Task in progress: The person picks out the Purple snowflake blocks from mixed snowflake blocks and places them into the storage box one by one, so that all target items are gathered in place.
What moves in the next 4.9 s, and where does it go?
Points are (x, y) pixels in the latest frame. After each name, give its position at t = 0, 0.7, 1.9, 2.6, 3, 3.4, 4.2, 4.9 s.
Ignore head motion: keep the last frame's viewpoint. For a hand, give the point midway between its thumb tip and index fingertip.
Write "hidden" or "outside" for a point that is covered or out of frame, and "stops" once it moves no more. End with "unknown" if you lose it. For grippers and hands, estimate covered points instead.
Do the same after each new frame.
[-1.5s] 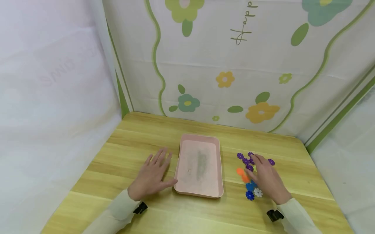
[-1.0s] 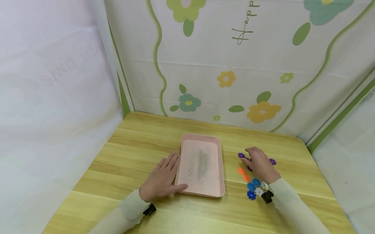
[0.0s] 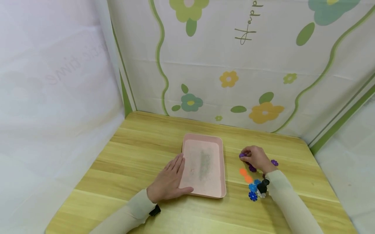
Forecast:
purple snowflake block: (242, 155) (238, 151) (194, 142) (191, 143) stops
right hand: (242, 157) (241, 150) (197, 142) (193, 143) (195, 144) (219, 137) (266, 161) (267, 180)

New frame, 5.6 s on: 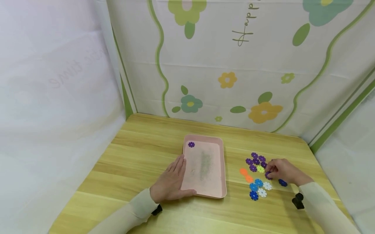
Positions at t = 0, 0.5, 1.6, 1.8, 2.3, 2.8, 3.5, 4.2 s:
purple snowflake block: (268, 175) (267, 173) (217, 151) (208, 150) (193, 149) (192, 150) stops
right hand: (268, 177) (271, 173) (219, 150) (210, 148) (196, 148) (194, 149) (194, 151) (210, 144)

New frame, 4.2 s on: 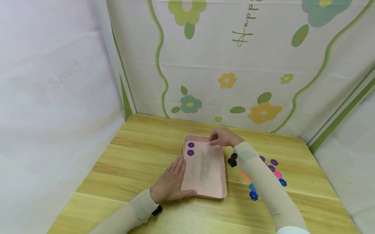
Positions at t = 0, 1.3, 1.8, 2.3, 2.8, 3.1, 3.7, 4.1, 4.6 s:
purple snowflake block: (274, 162) (273, 162) (273, 162) (273, 161) (257, 156) (243, 155) (217, 157) (198, 159) (192, 160)
right hand: (210, 144) (275, 161) (275, 165) (277, 162) (261, 156) (248, 155) (221, 157) (202, 159) (194, 160)

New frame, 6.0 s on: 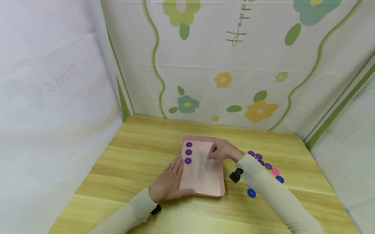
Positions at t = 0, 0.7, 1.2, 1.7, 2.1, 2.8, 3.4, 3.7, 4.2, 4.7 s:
purple snowflake block: (246, 159) (246, 159) (246, 159) (246, 159) (246, 159) (241, 158) (218, 158) (204, 163) (191, 169) (188, 170)
right hand: (209, 159) (242, 157) (248, 159) (246, 162) (245, 162) (244, 158) (221, 158) (206, 162) (193, 168) (190, 169)

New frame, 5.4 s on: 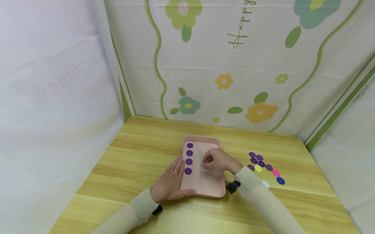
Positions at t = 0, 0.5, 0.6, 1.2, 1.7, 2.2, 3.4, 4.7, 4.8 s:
purple snowflake block: (269, 167) (269, 167) (269, 167) (269, 167) (268, 167) (268, 167) (232, 164) (190, 181) (189, 182)
right hand: (204, 168) (237, 164) (245, 165) (271, 169) (270, 170) (269, 171) (235, 164) (191, 181) (191, 182)

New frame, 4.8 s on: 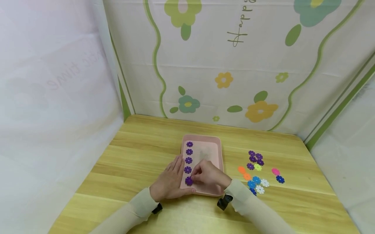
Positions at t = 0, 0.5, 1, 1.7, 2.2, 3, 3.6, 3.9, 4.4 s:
purple snowflake block: (259, 156) (259, 156) (259, 156) (259, 156) (259, 156) (259, 155) (257, 150) (245, 147) (221, 143)
right hand: (191, 181) (190, 182) (207, 171) (250, 158) (260, 156) (260, 157) (260, 150) (248, 146) (223, 142)

